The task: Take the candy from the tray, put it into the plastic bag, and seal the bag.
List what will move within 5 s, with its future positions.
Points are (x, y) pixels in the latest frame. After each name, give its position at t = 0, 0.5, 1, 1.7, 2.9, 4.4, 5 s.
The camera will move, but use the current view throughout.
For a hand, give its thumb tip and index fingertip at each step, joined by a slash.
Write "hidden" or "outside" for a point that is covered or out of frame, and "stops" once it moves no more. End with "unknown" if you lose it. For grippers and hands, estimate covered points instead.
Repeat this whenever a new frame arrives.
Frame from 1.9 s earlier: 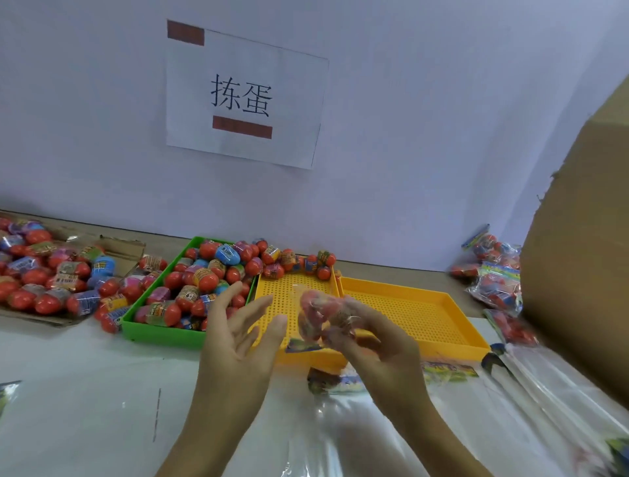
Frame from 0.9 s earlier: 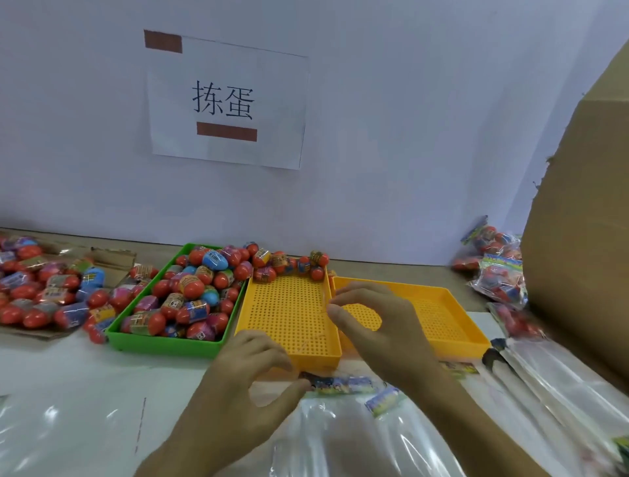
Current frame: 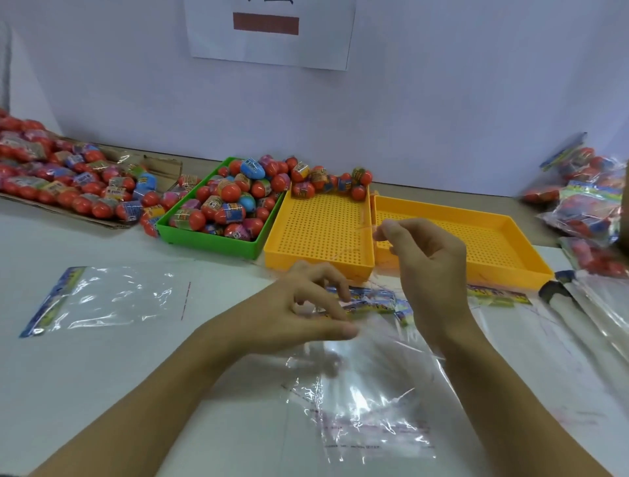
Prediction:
clear plastic bag with colorful header: (369, 364) (350, 274) (325, 279) (333, 292) (272, 238) (289, 263) (284, 272)
red candy egg with pink wrapper: hidden hidden hidden hidden (274, 170) (299, 176) (272, 239)
left hand: (361, 335)/(351, 333) (303, 208)/(339, 250) (324, 239)/(305, 250) (337, 314)/(341, 279) (287, 249)/(252, 224) (316, 260)/(273, 224) (309, 258)/(275, 223)
right hand: (392, 218)/(375, 231) (363, 228)/(355, 254) (348, 230)/(365, 247) (337, 276)/(352, 294) (272, 184)/(258, 149) (287, 191)/(289, 141) (278, 248)/(286, 241)

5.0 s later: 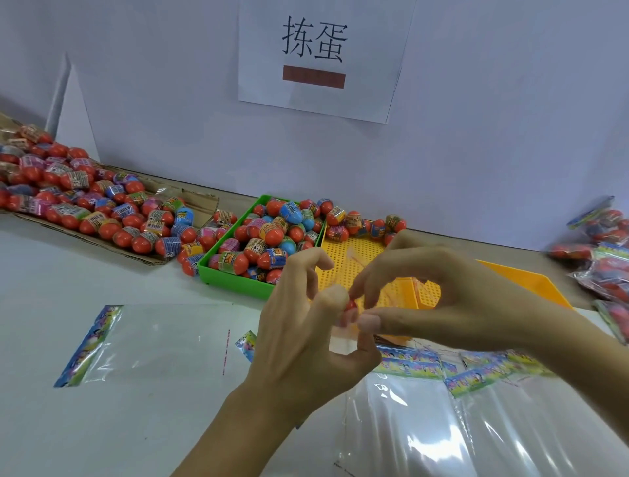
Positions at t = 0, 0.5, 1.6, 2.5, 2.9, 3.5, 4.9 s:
clear plastic bag with colorful header: (342, 334) (364, 323) (358, 296) (377, 342) (372, 334) (356, 370) (329, 339)
red candy egg with pink wrapper: (350, 310) (368, 309) (358, 285) (352, 357) (348, 349) (354, 380) hidden
second red candy egg with pink wrapper: hidden hidden (372, 309) (387, 345) (382, 350) (363, 387) hidden
blue candy egg: (291, 212) (291, 212) (291, 212) (291, 212) (291, 212) (291, 212) (309, 221)
left hand: (373, 325)/(347, 289) (394, 335)/(336, 247) (378, 322)/(378, 273) (377, 304)/(377, 314) (377, 316)/(374, 302) (359, 312)/(365, 308) (354, 334)/(341, 295)
right hand: (364, 324)/(360, 310) (399, 286)/(390, 292) (379, 327)/(375, 345) (398, 309)/(387, 313) (423, 308)/(417, 312) (373, 333)/(379, 333) (281, 229)/(282, 218)

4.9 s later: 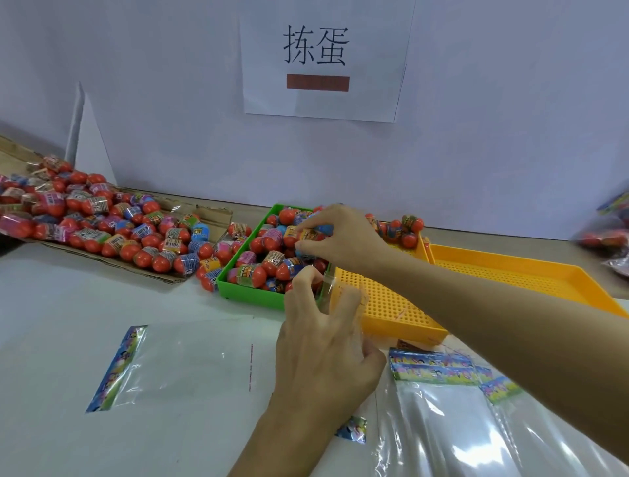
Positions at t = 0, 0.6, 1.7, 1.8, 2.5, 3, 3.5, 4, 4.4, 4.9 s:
clear plastic bag with colorful header: (354, 349) (369, 356) (387, 363) (381, 359) (339, 339) (351, 343) (362, 349) (368, 354) (372, 358) (375, 357)
blue candy egg: (323, 228) (408, 265) (387, 343) (376, 338) hidden hidden hidden hidden hidden (371, 347)
red candy egg with dark blue wrapper: (290, 269) (290, 269) (290, 269) (290, 269) (337, 260) (389, 251) (377, 294) (381, 304) (375, 331) (384, 322)
left hand: (379, 343)/(363, 303) (394, 356)/(385, 316) (420, 355)/(386, 320) (407, 343)/(375, 316) (361, 328)/(339, 295) (371, 328)/(351, 313) (384, 327)/(357, 314) (393, 334)/(366, 310) (399, 335)/(365, 308) (419, 350)/(374, 299)
right hand: (296, 239)/(296, 228) (429, 256)/(397, 239) (390, 338)/(390, 325) (390, 324)/(393, 334) (292, 265)/(292, 249) (395, 254)/(379, 240) (373, 295)/(367, 283) (372, 323)/(358, 283) (371, 310)/(370, 316) (366, 304)/(373, 300)

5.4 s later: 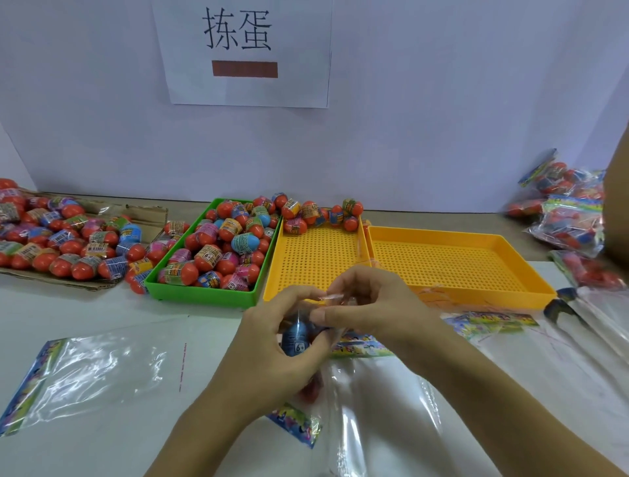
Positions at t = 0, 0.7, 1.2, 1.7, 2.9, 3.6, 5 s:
clear plastic bag with colorful header: (305, 359) (309, 350) (330, 331) (355, 325) (327, 390) (328, 406) (336, 410)
red candy egg with pink wrapper: hidden (291, 373) (310, 352) (342, 348) (305, 405) (302, 424) (306, 430)
second red candy egg with pink wrapper: (311, 388) (320, 369) (346, 348) (375, 341) (337, 420) (331, 439) (337, 448)
blue candy egg: (296, 339) (294, 341) (317, 318) (341, 308) (324, 372) (328, 392) (330, 402)
red candy egg with dark blue wrapper: (316, 323) (323, 322) (345, 305) (374, 295) (357, 378) (356, 396) (363, 404)
left hand: (339, 329)/(337, 296) (315, 303)/(289, 277) (326, 307)/(333, 290) (293, 279)/(308, 273) (353, 318)/(362, 303) (353, 331)/(368, 331) (356, 330)/(361, 343)
right hand: (308, 322)/(325, 303) (330, 286)/(315, 305) (356, 287)/(336, 282) (383, 273)/(387, 290) (343, 308)/(347, 292) (360, 314)/(363, 321) (372, 305)/(380, 317)

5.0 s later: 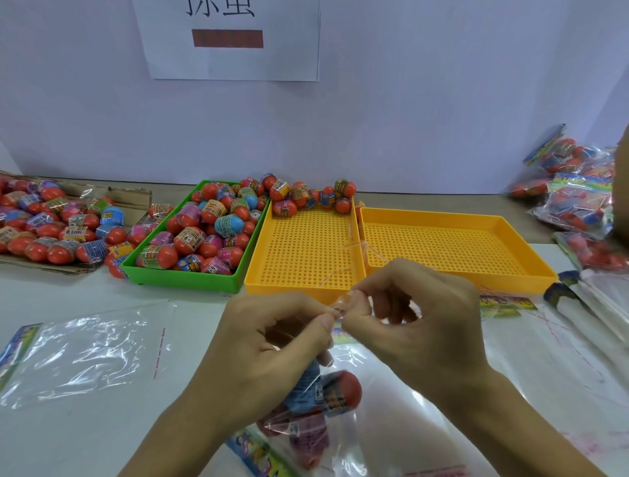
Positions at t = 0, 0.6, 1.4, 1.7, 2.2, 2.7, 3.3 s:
clear plastic bag with colorful header: (310, 398) (253, 329) (264, 331) (269, 331) (284, 325) (326, 320) (330, 323)
red candy egg with pink wrapper: (276, 420) hidden hidden hidden hidden (307, 348) (310, 350)
second red candy egg with pink wrapper: (309, 439) (262, 361) (271, 359) (280, 360) (289, 347) (350, 341) (350, 342)
blue candy egg: (304, 390) (236, 321) (246, 325) (250, 325) (266, 327) (314, 306) (312, 317)
red candy egg with dark blue wrapper: (339, 392) (260, 330) (274, 328) (280, 325) (296, 317) (346, 289) (345, 304)
thin clear adhesive backing strip: (342, 305) (379, 263) hidden hidden hidden hidden hidden
left hand: (334, 314)/(340, 328) (225, 249)/(253, 248) (232, 251)/(252, 251) (233, 251)/(252, 248) (254, 245)/(265, 247) (273, 265)/(319, 275) (311, 288)/(324, 280)
right hand: (354, 287)/(362, 300) (395, 249)/(387, 251) (444, 226)/(456, 270) (343, 287)/(340, 265) (313, 312)/(318, 321) (356, 272)/(369, 288) (336, 273)/(330, 282)

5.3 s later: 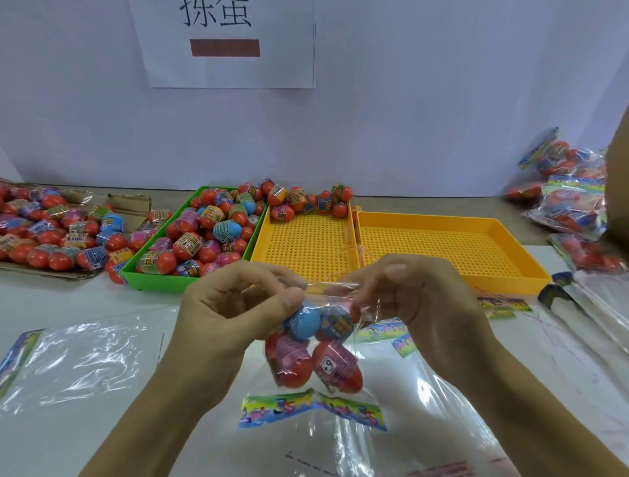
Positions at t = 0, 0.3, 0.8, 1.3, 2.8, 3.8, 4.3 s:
clear plastic bag with colorful header: (314, 349) (317, 343) (320, 301) (593, 81) hidden hidden hidden
red candy egg with pink wrapper: (289, 360) (294, 351) (295, 317) hidden hidden hidden hidden
second red candy egg with pink wrapper: (337, 367) (339, 355) (340, 316) hidden hidden hidden hidden
blue candy egg: (302, 320) (308, 311) (298, 276) hidden hidden hidden hidden
red candy egg with dark blue wrapper: (338, 319) (339, 316) (341, 271) hidden hidden hidden hidden
second clear plastic bag with colorful header: (383, 403) (383, 403) (383, 403) (353, 338) (340, 238) (273, 255) (304, 302)
left hand: (306, 310)/(288, 301) (300, 299)/(293, 291) (291, 271)/(265, 218) (366, 362)/(369, 354) (300, 292)/(295, 312) (259, 304)/(238, 245) (346, 395)/(324, 261)
right hand: (387, 268)/(355, 301) (326, 300)/(327, 299) (351, 290)/(334, 245) (548, 143)/(523, 108) (357, 271)/(351, 265) (332, 298)/(321, 296) (329, 307)/(316, 307)

